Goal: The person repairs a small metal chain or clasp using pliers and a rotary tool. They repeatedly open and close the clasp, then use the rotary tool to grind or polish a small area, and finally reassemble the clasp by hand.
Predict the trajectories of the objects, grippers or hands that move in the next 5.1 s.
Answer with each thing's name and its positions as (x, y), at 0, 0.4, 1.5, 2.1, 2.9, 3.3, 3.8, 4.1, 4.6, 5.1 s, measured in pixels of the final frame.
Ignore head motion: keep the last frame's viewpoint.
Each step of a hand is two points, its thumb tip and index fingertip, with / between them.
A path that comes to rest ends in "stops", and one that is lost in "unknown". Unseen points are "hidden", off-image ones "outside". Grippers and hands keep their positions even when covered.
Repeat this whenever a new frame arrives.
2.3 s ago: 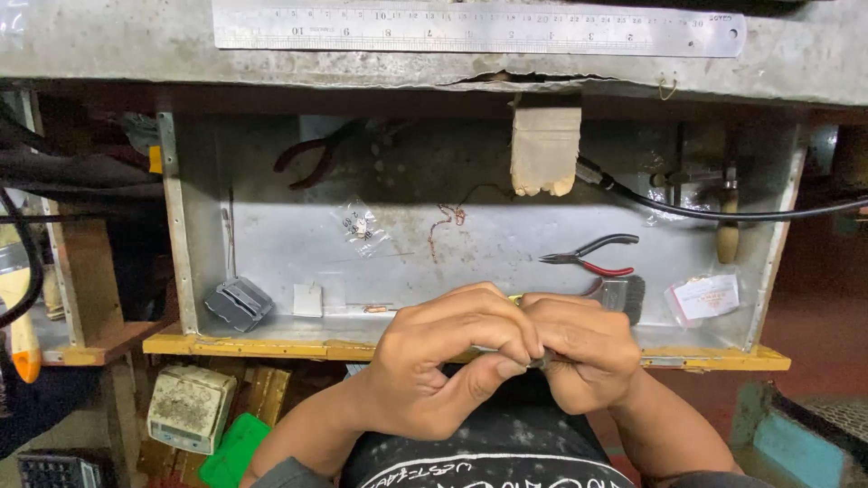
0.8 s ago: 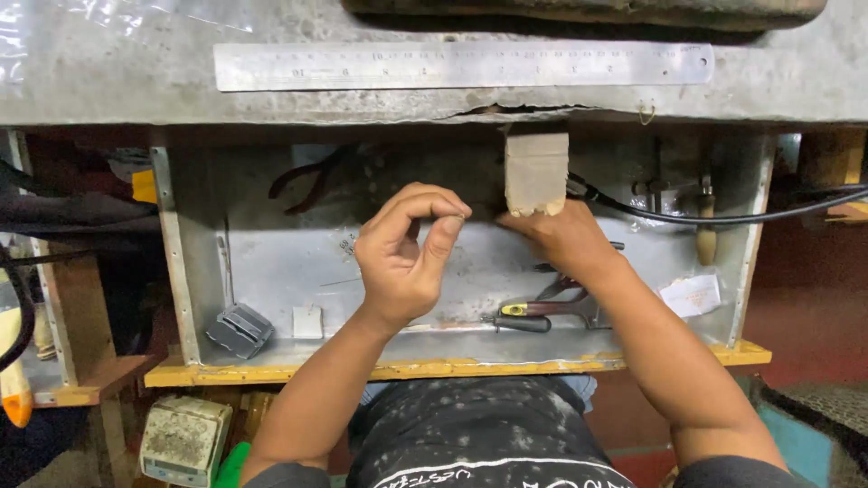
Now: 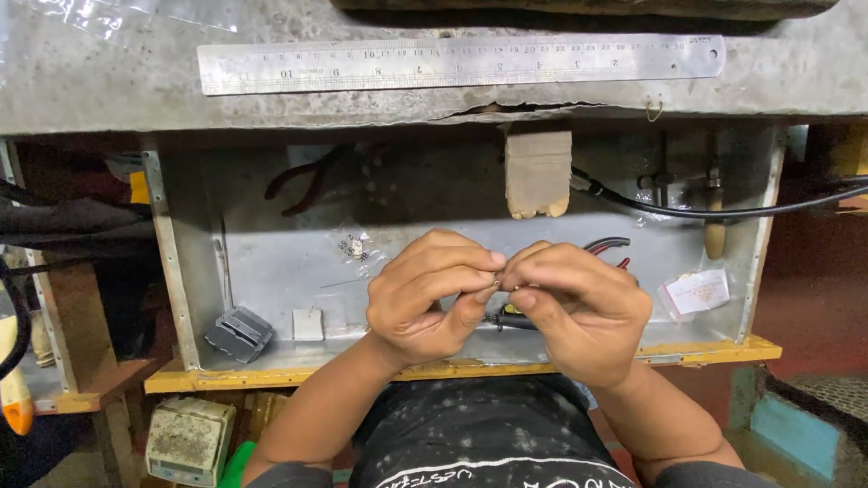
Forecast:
thin copper-coloured chain: (499, 281) (504, 290) (499, 297) (497, 301) (497, 277) (488, 269) (491, 287) (493, 280) (487, 258) (461, 270)
pliers with one black and one red handle: (606, 248) (606, 248) (606, 248) (606, 248) (606, 248) (606, 248) (606, 248) (606, 248) (606, 248) (560, 268)
left hand: (494, 284)/(493, 282) (499, 298)/(502, 294) (500, 294)/(501, 297) (501, 294)/(501, 299) (494, 294)/(497, 292) (482, 291)/(490, 291) (486, 289)/(494, 288) (491, 274)/(495, 277) (480, 256)/(482, 262) (466, 276)/(464, 276)
right hand: (516, 291)/(519, 273) (514, 291)/(540, 264) (517, 287)/(515, 293) (520, 290)/(518, 296) (521, 284)/(520, 289) (513, 281)/(513, 287) (513, 274)/(513, 282) (517, 269)/(519, 265) (581, 256)/(574, 255) (591, 253)/(574, 258)

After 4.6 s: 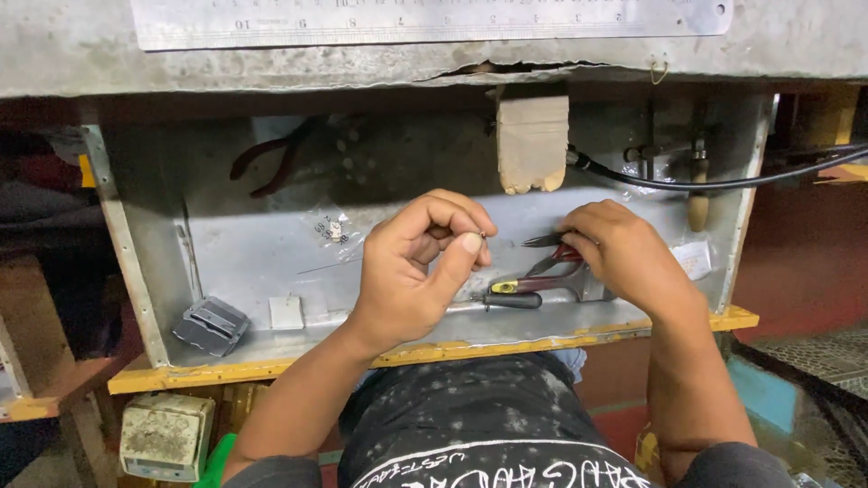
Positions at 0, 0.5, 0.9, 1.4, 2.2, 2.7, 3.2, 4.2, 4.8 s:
thin copper-coloured chain: (484, 237) (461, 248) (471, 279) (457, 249) (461, 255) (462, 257) (463, 258) (467, 253) (472, 253)
pliers with one black and one red handle: (556, 241) (552, 243) (576, 226) (584, 347) (536, 332) (534, 328) (532, 325) stops
left hand: (472, 235)/(474, 242) (459, 257)/(457, 257) (473, 294)/(469, 292) (496, 329)/(503, 322) (514, 351)/(519, 336) (513, 357)/(520, 336) (511, 362)/(514, 333) (511, 348)/(511, 330) (516, 346)/(516, 328)
right hand: (570, 233)/(562, 231) (579, 229)/(562, 235) (591, 211)/(566, 215) (554, 344)/(537, 351) (515, 322)/(510, 306) (515, 316)/(508, 306) (515, 315)/(510, 299) (521, 311)/(511, 296) (519, 302)/(508, 294)

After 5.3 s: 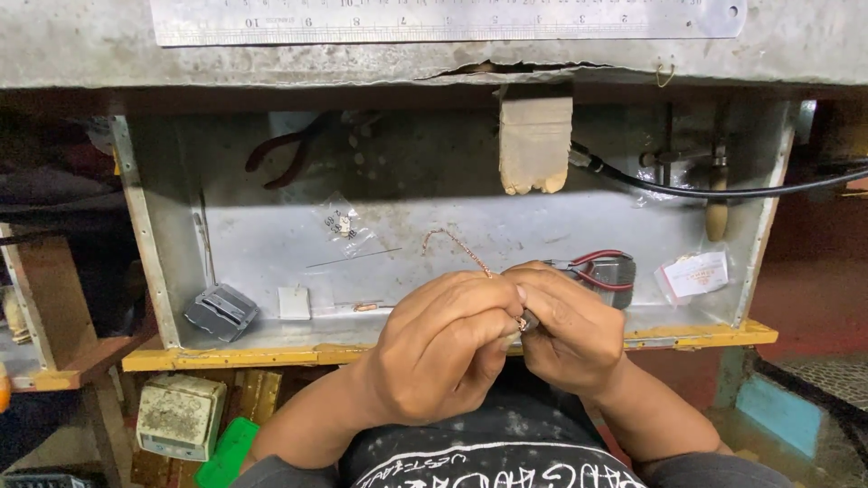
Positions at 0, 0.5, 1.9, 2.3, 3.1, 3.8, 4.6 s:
thin copper-coloured chain: (471, 253) (472, 254) (471, 254) (471, 253) (434, 252) (435, 246) (439, 253)
pliers with one black and one red handle: (532, 321) (534, 319) (533, 318) (533, 316) (586, 324) (561, 330) (587, 331)
left hand: (501, 343)/(509, 323) (507, 344)/(513, 328) (501, 339)/(510, 326) (509, 331)/(514, 321) (488, 316)/(501, 324) (499, 314)/(495, 312) (503, 329)/(507, 327)
right hand: (517, 304)/(511, 288) (518, 302)/(514, 287) (527, 298)/(509, 286) (522, 296)/(513, 284) (532, 314)/(530, 305) (511, 314)/(512, 304) (520, 310)/(526, 309)

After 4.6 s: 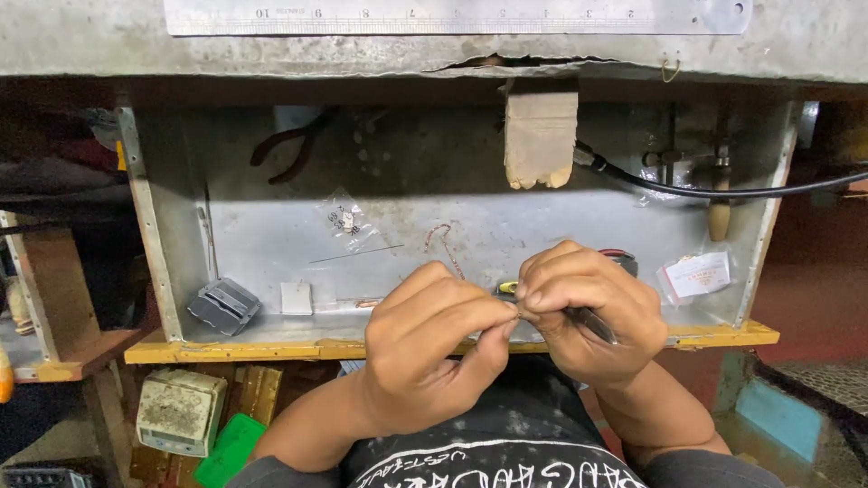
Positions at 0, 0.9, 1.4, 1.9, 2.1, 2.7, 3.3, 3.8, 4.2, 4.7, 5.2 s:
thin copper-coloured chain: (445, 244) (436, 240) (424, 250) (427, 249) (423, 250) (419, 260) (425, 256) (428, 253) stops
pliers with one black and one red handle: (591, 323) (596, 213) stops
red-handled cutters: (613, 255) (613, 255) (583, 285) (587, 303) (584, 309) (626, 339) hidden hidden hidden hidden hidden
left hand: (508, 318)/(512, 318) (480, 295)/(477, 293) (472, 305)/(473, 314) (475, 313)/(483, 303) (477, 317)/(481, 306) (484, 332)/(491, 321) (498, 332)/(504, 312) (505, 335)/(506, 322) (505, 342)/(497, 320) (506, 345)/(506, 326) (506, 318)/(503, 317)
right hand: (524, 302)/(530, 301) (614, 273)/(578, 260) (620, 280)/(571, 261) (605, 293)/(561, 280) (592, 297)/(589, 299) (613, 282)/(593, 280) (529, 322)/(517, 315) (541, 315)/(528, 314) (532, 294)/(524, 307) (533, 308)/(530, 318) (523, 306)/(522, 307)

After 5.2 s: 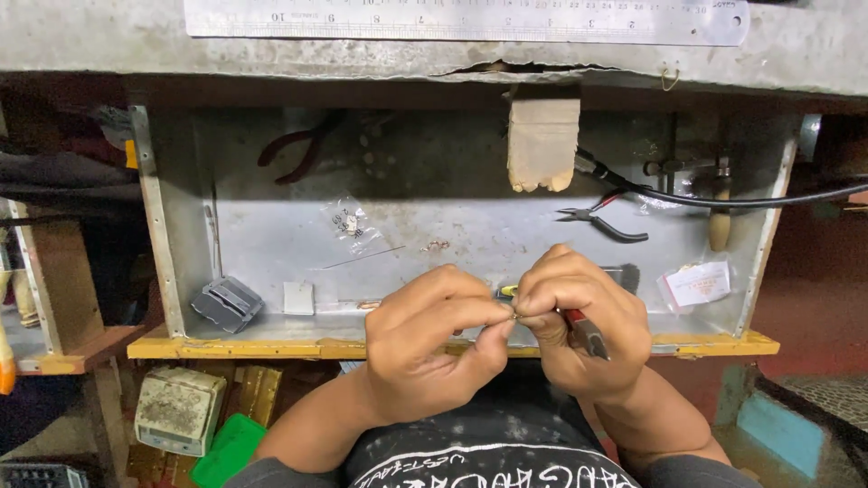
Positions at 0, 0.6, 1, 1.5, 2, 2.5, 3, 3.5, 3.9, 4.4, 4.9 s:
red-handled cutters: (585, 329) (582, 316) (582, 303) (574, 317) (583, 294) (595, 326) (594, 327) (589, 315) (542, 304) (516, 312) (517, 315)
left hand: (508, 315)/(505, 315) (508, 310)/(508, 316) (506, 307)/(508, 303) (506, 323)/(506, 312) (506, 314)/(512, 296) (514, 326)/(518, 309) (511, 330)/(518, 310) (513, 316)/(516, 307) (492, 312)/(492, 313) (487, 323)/(494, 330) (485, 325)/(495, 329)
right hand: (525, 305)/(524, 306) (526, 302)/(528, 315) (525, 295)/(523, 302) (530, 302)/(527, 304) (534, 291)/(531, 297) (549, 309)/(539, 308) (549, 308)/(540, 307) (541, 305)/(536, 304) (522, 318)/(512, 291) (510, 299)/(493, 286) (514, 295)/(493, 291)

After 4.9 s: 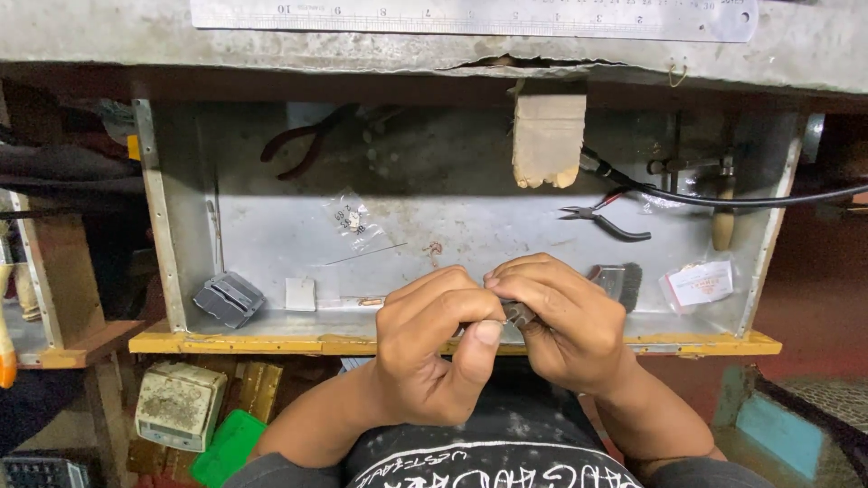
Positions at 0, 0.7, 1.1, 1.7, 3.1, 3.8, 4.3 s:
red-handled cutters: (521, 313) (523, 313) (522, 308) (522, 309) (530, 349) (641, 283) (641, 283)
left hand: (490, 323)/(499, 326) (493, 315)/(502, 315) (498, 338)/(501, 310) (500, 333)/(501, 314) (509, 357)/(514, 359) (464, 231)/(465, 240) (448, 225)/(452, 231)
right hand: (518, 293)/(496, 289) (521, 292)/(500, 288) (512, 293)/(499, 281) (514, 291)/(500, 283) (507, 330)/(487, 345) (657, 196)/(655, 196) outside

